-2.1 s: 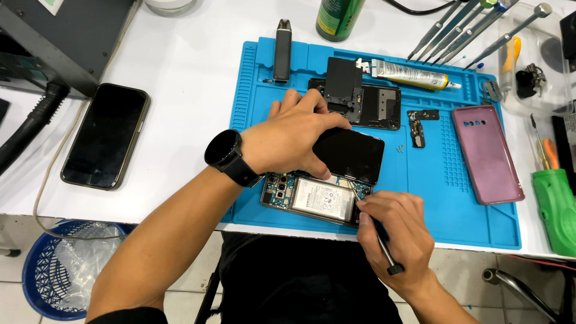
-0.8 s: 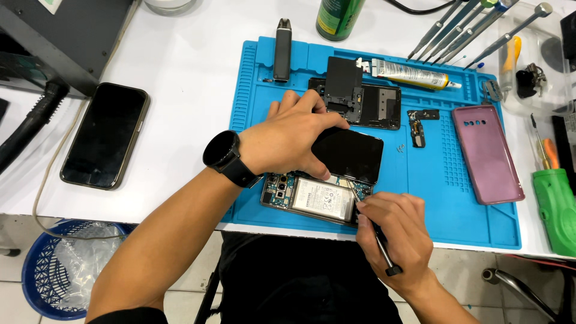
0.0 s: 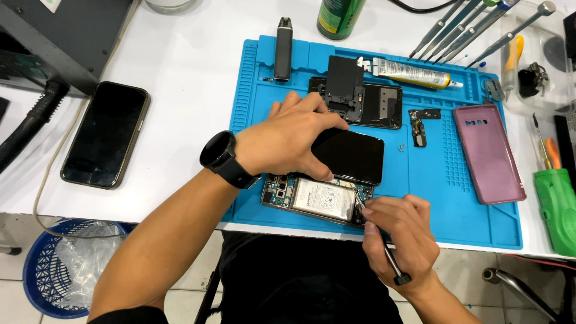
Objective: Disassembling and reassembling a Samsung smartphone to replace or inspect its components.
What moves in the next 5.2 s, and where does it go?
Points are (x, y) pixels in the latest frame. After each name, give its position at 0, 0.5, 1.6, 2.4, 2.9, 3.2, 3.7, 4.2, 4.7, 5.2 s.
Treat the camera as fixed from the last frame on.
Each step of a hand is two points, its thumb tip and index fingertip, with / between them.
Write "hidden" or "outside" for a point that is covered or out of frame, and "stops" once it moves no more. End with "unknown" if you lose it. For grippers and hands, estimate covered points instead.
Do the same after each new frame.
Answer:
silver precision screwdriver with black cap: (385, 247) (383, 246) (380, 242) (383, 239) stops

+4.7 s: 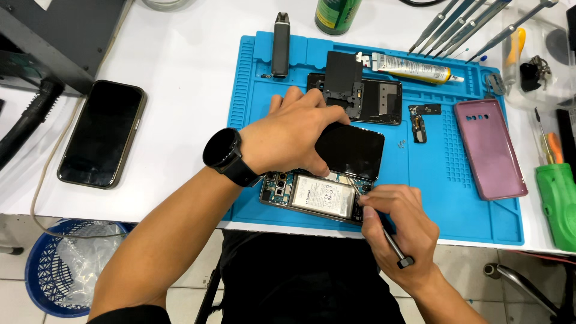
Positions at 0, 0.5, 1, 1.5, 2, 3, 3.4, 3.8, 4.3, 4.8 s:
replacement screen with metal frame: (335, 147) (335, 147) (336, 147) (335, 146) (335, 147) (357, 137) (360, 159) (387, 219) (467, 183) (458, 181)
opened Samsung phone with exposed battery: (316, 193) (316, 193) (316, 193) (316, 193) (316, 193) (316, 193) (316, 193) (316, 193) (318, 195) (330, 198)
silver precision screwdriver with black cap: (386, 232) (385, 232) (385, 233) (384, 233) (385, 233) (506, 145) (489, 142) (517, 152) stops
left hand: (327, 177)/(346, 124) (326, 177)/(347, 124) (326, 175)/(347, 124) (326, 173)/(347, 124) (325, 174)/(347, 126) (348, 124)/(357, 141) (342, 119)/(373, 163) (366, 147)/(388, 215) (289, 221)/(288, 154) (340, 231)/(300, 137)
right hand: (369, 207)/(365, 207) (370, 208)/(364, 208) (369, 207)/(363, 205) (368, 206)/(364, 206) (368, 207)/(365, 205) (502, 161)/(518, 136) (482, 152)/(498, 147) (442, 182)/(404, 193) (526, 191)/(495, 186) (518, 191)/(486, 190)

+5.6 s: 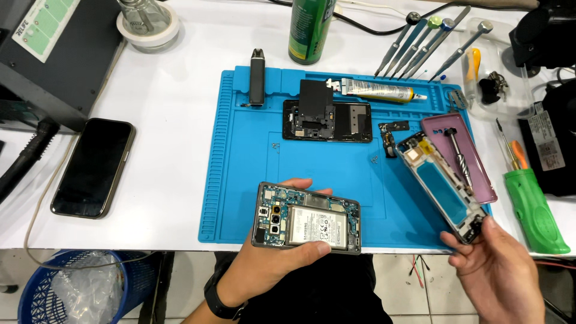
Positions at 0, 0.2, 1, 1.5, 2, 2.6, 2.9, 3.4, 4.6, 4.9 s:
replacement screen with metal frame: (441, 187) (446, 176) (447, 161) stops
opened Samsung phone with exposed battery: (308, 221) (309, 221) (310, 223) (307, 220) (282, 205) (266, 210) (266, 218) (310, 248) (343, 255) (322, 249)
left hand: (326, 242)/(312, 184) (326, 245)/(314, 184) (327, 245)/(315, 181) (321, 239)/(311, 174) (291, 218)/(284, 166) (270, 225)/(261, 168) (272, 234)/(263, 169) (293, 257)/(306, 201) (317, 269)/(327, 246) (314, 252)/(322, 235)
right hand: (490, 220)/(469, 212) (488, 215)/(473, 228) (463, 210)/(449, 209) (465, 205)/(431, 209) (247, 249)/(249, 258) (314, 307)/(323, 318) (390, 290)/(414, 308) (369, 245)/(347, 241) (344, 261)/(334, 246) (345, 264)/(332, 240)

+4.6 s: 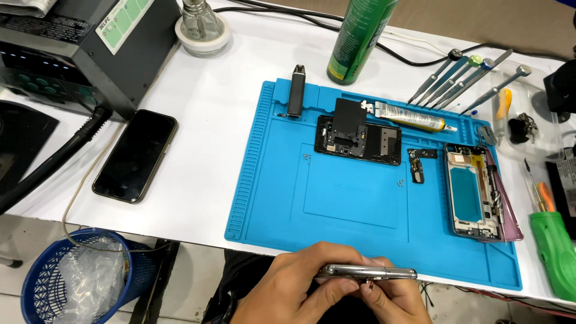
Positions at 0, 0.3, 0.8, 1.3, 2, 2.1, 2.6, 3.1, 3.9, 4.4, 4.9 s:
opened Samsung phone with exposed battery: (367, 273) (345, 264) (339, 259) (357, 268) (361, 277) (362, 279) (368, 307) (364, 318) outside outside outside
blue-headed SIM eject pin: (473, 113) (473, 113) (473, 113) (479, 114) (488, 115) (493, 118) (448, 280) (433, 295) (440, 301) (439, 296) (434, 297)
left hand: (354, 279)/(363, 259) (351, 263)/(353, 249) (344, 238)/(341, 209) (361, 260)/(364, 239) (363, 262)/(361, 249) (363, 263)/(360, 248) (371, 296)/(375, 279) (368, 316)/(360, 307) outside/(363, 315) outside/(368, 315) outside/(368, 316)
right hand: (363, 280)/(353, 264) (364, 283)/(351, 258) (510, 134)/(497, 147) (479, 111)/(476, 117) (488, 112)/(485, 114) (498, 120)/(495, 115) (442, 284)/(447, 270) (416, 305)/(428, 293) (418, 311)/(432, 304) (416, 309)/(427, 305) (412, 309)/(423, 313)

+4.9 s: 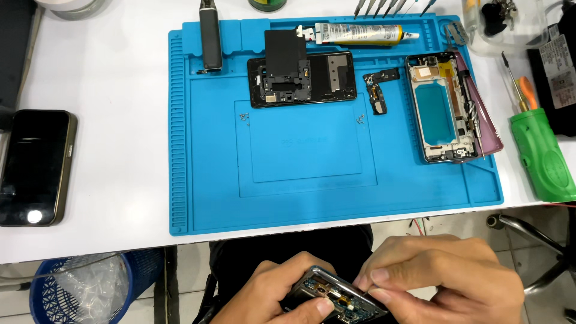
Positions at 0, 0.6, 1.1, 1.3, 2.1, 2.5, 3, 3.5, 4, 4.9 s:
opened Samsung phone with exposed battery: (335, 302) (330, 295) (326, 293) (329, 289) (335, 273) (335, 270) (330, 272) (305, 261) (262, 208) (253, 188)
blue-headed SIM eject pin: (372, 287) (362, 274) (360, 266) (378, 249) (443, 1) (437, 5) stops
small silver SIM tray: hidden hidden hidden hidden hidden hidden hidden hidden (335, 179) (323, 167)
left hand: (334, 299)/(333, 284) (328, 292)/(328, 280) (324, 289)/(326, 276) (326, 288)/(327, 275) (338, 280)/(331, 264) (340, 280)/(330, 266) (335, 283)/(339, 250) (311, 264)/(325, 234) (315, 228)/(306, 171) (283, 185)/(302, 162)
right hand: (365, 284)/(378, 285) (357, 271)/(372, 274) (356, 265)/(370, 264) (378, 251)/(386, 240) outside (452, 2)/(447, 0) (432, 10)/(436, 2) (375, 208)/(361, 205) (349, 181)/(336, 180) (322, 167)/(325, 164)

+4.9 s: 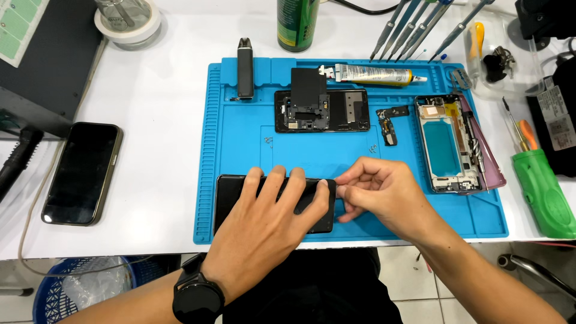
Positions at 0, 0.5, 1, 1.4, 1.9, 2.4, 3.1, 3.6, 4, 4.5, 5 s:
opened Samsung phone with exposed battery: (275, 204) (274, 205) (276, 207) (280, 208) (271, 207) (269, 209) (251, 204) (259, 246) (313, 268) (327, 274) (328, 274)
small silver SIM tray: (337, 191) (334, 188) (338, 191) (342, 192) (337, 191) (335, 193) (354, 131) (341, 117) (333, 118) stops
left hand: (301, 204)/(319, 184) (296, 204)/(317, 183) (301, 207)/(320, 184) (300, 208)/(322, 187) (293, 207)/(315, 185) (291, 209)/(312, 187) (273, 221)/(286, 175) (230, 226)/(302, 214) (265, 220)/(357, 225) (289, 223)/(369, 243) (292, 224)/(370, 250)
right hand: (335, 190)/(338, 187) (336, 190)/(334, 186) (338, 191)/(337, 186) (339, 191)/(340, 186) (340, 189)/(338, 189) (336, 191)/(334, 189) (361, 136)/(365, 136) (354, 114)/(355, 115) (387, 203)/(371, 200) (381, 238)/(378, 207) (384, 221)/(387, 196)

